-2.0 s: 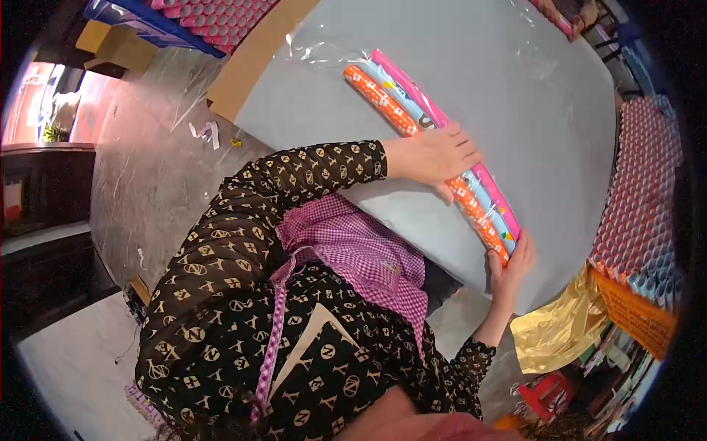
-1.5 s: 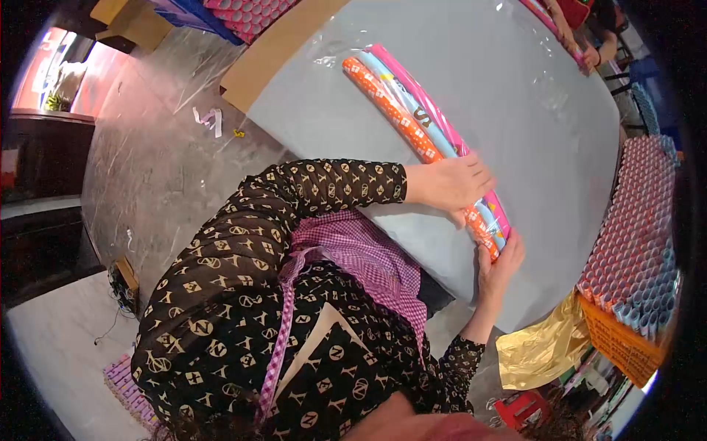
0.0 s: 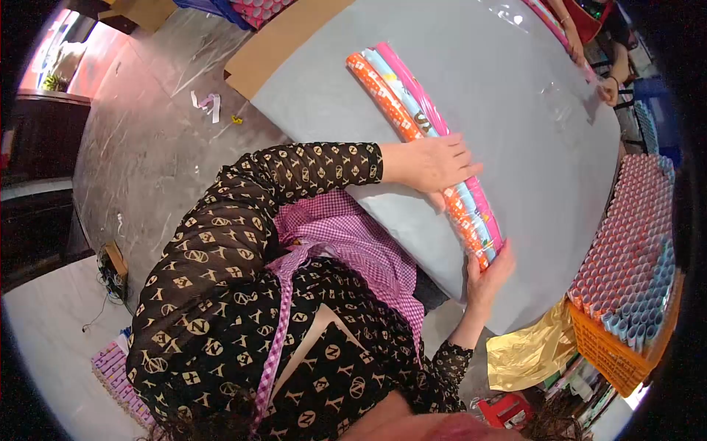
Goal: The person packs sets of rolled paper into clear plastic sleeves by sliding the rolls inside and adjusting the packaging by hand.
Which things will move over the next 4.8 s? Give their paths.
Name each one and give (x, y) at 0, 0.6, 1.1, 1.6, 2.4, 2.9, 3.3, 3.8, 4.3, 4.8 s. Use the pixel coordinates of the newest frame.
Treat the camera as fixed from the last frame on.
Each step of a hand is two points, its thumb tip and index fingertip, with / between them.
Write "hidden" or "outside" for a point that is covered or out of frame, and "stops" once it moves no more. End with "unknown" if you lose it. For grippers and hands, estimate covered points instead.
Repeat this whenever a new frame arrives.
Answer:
left hand: (436, 212)/(477, 166) (438, 213)/(477, 169) (438, 209)/(473, 172) (440, 212)/(480, 172) (364, 106)/(392, 59) (375, 141)/(423, 89) (373, 153)/(417, 89) (371, 150)/(409, 87) stops
right hand: (473, 254)/(506, 237) (472, 250)/(506, 235) (473, 247)/(506, 232) (474, 250)/(506, 232) (468, 242)/(505, 224) (462, 242)/(502, 222) (486, 252)/(507, 247) (485, 228)/(502, 217) (482, 229)/(496, 221) (490, 235)/(504, 229)

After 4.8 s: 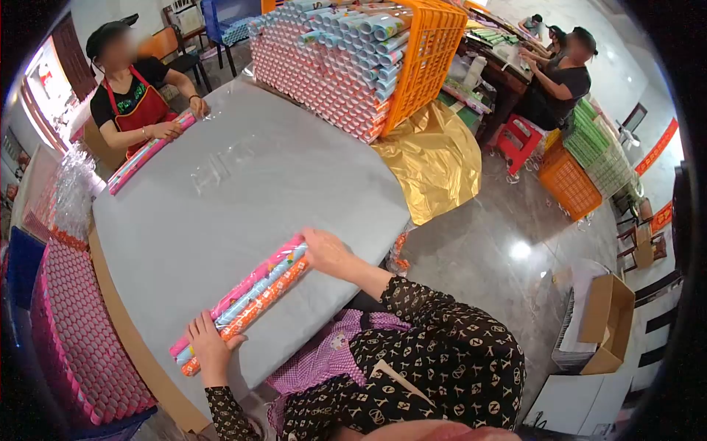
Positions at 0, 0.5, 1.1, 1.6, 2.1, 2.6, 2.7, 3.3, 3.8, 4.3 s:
right hand: (308, 250)/(303, 237) (342, 214)/(338, 203) (320, 223)/(316, 210) (335, 215)/(328, 205) (365, 187)/(365, 180) (335, 209)/(332, 210) (333, 210)/(330, 211) (333, 223)/(327, 221) (330, 240)/(325, 234) (321, 249)/(321, 247)

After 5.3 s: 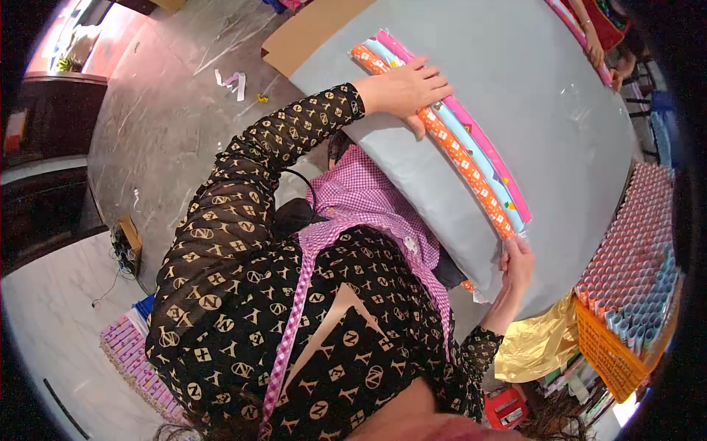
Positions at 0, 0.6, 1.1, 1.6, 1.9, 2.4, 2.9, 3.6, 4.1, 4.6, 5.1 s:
three paper rolls (pink, blue, orange) in a clear plastic sleeve: (453, 125) (451, 124) (453, 126) (461, 138) (459, 137) (457, 136) (458, 140) (461, 143) (457, 139) stops
left hand: (418, 135)/(449, 90) (417, 137)/(450, 89) (418, 137)/(451, 91) (418, 136)/(456, 89) (416, 137)/(455, 89) (444, 159)/(475, 119) (451, 157)/(478, 124) stops
right hand: (508, 237)/(505, 241) (512, 235)/(510, 245) (512, 233)/(510, 245) (518, 230)/(511, 237) (517, 226)/(513, 233) (515, 225)/(510, 234) (523, 271)/(521, 269) (523, 251)/(518, 241) (518, 237)/(509, 233) (516, 235)/(506, 237) (506, 243)/(507, 232)

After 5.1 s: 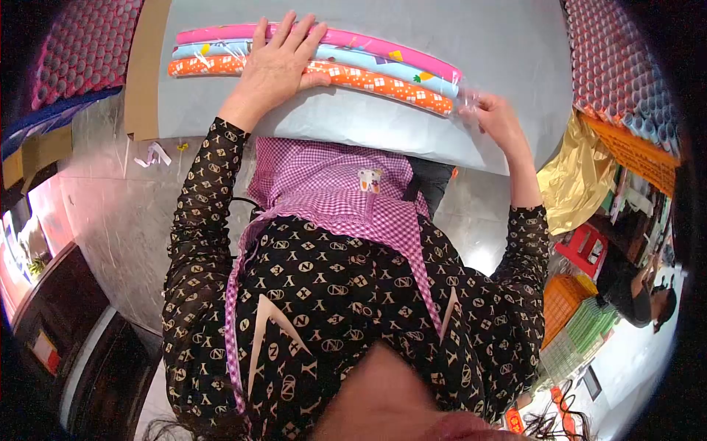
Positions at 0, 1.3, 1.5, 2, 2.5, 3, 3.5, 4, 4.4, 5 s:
three paper rolls (pink, blue, orange) in a clear plastic sleeve: (319, 54) (307, 47) (308, 46) (308, 47) (317, 56) (316, 56) (316, 55) (308, 50) (308, 51) (316, 59)
right hand: (461, 107)/(455, 95) (457, 92)/(459, 98) (456, 94)/(459, 100) (458, 93)/(463, 102) (464, 92)/(458, 96) (460, 80)/(460, 87) (459, 74)/(464, 85) (460, 79)/(464, 89) (459, 76)/(456, 80) (458, 82)/(462, 87)

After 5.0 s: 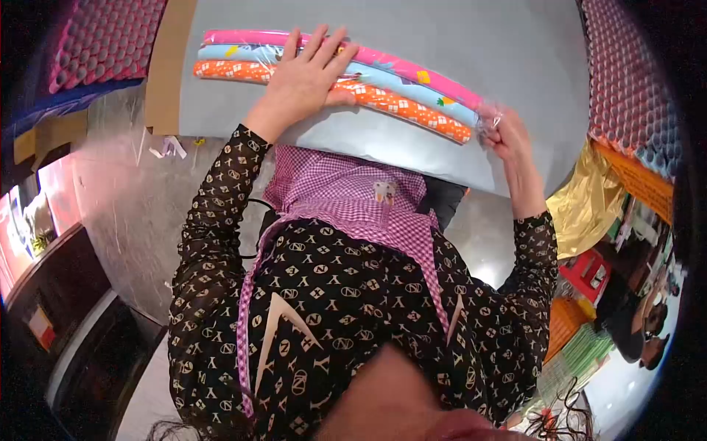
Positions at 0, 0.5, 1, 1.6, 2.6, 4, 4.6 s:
right hand: (480, 106)/(484, 111) (478, 119)/(481, 129) (474, 120)/(470, 125) (476, 120)/(477, 128) (474, 118)/(479, 129) (470, 137)/(464, 140) (465, 131)/(471, 144)

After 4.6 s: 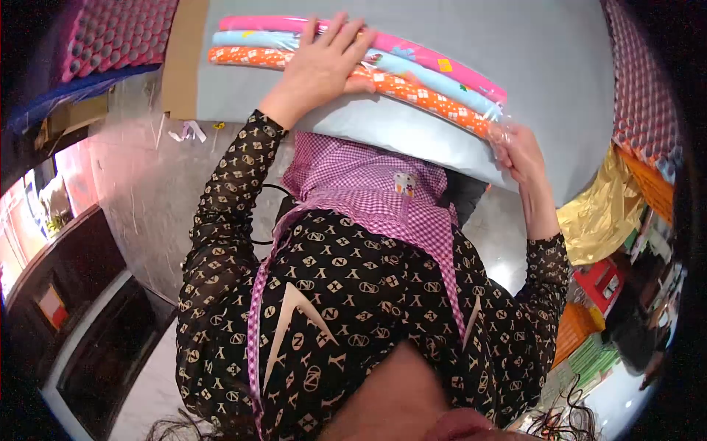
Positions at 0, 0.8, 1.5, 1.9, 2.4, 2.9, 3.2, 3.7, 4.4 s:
three paper rolls (pink, blue, orange) in a clear plastic sleeve: (365, 60) (348, 44) (363, 51) (360, 51) (348, 46) (344, 46) (344, 45) (344, 43) (353, 44)
left hand: (372, 86)/(373, 31) (370, 78)/(363, 25) (362, 75)/(362, 22) (360, 75)/(356, 21) (370, 81)/(365, 26) (368, 83)/(362, 25) (367, 83)/(365, 25) (371, 82)/(362, 24) (375, 88)/(370, 29)
right hand: (489, 126)/(495, 140) (483, 112)/(490, 123) (560, 120)/(556, 115) (496, 90)/(499, 91) (498, 93)/(500, 101) (501, 96)/(500, 94) (496, 104)/(497, 98) (496, 99)/(497, 96) (485, 123)/(497, 105)

